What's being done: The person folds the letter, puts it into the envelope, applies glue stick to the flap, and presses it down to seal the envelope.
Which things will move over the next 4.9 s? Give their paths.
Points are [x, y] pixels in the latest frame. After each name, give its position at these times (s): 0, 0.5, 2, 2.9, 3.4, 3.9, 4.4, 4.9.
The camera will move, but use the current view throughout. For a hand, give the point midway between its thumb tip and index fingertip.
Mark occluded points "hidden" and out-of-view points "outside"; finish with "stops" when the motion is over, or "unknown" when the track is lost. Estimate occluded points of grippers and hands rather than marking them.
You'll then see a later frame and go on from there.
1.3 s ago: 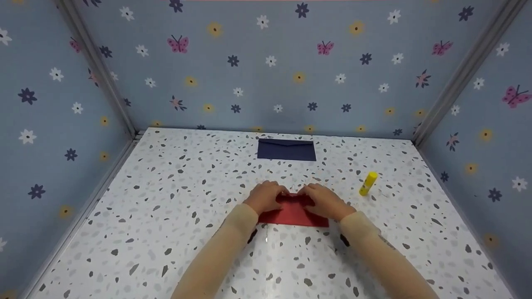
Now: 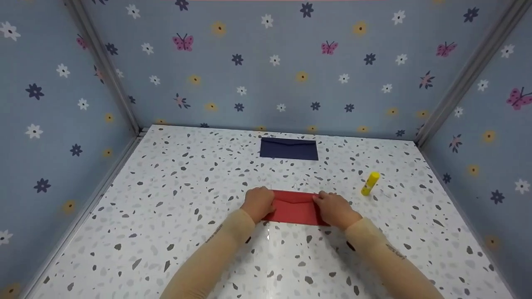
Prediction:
left hand: [266, 202] [277, 200] [284, 200] [276, 201] [274, 201] [275, 203] [282, 197] [276, 203]
right hand: [309, 198] [297, 201] [290, 203] [295, 199] [282, 201] [303, 199] [294, 201] [300, 202]

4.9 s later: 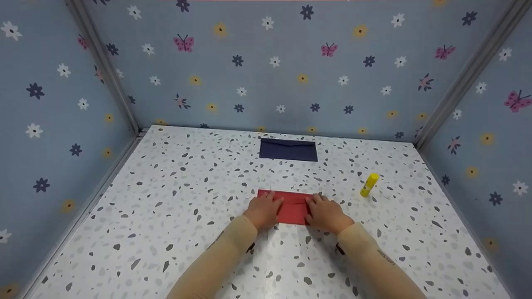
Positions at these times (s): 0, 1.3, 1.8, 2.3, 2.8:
red envelope: [292, 208] [288, 200] [290, 181] [289, 175] hidden
left hand: [276, 204] [263, 202] [263, 182] [264, 176] unknown
right hand: [300, 203] [302, 204] [303, 185] [303, 178] unknown

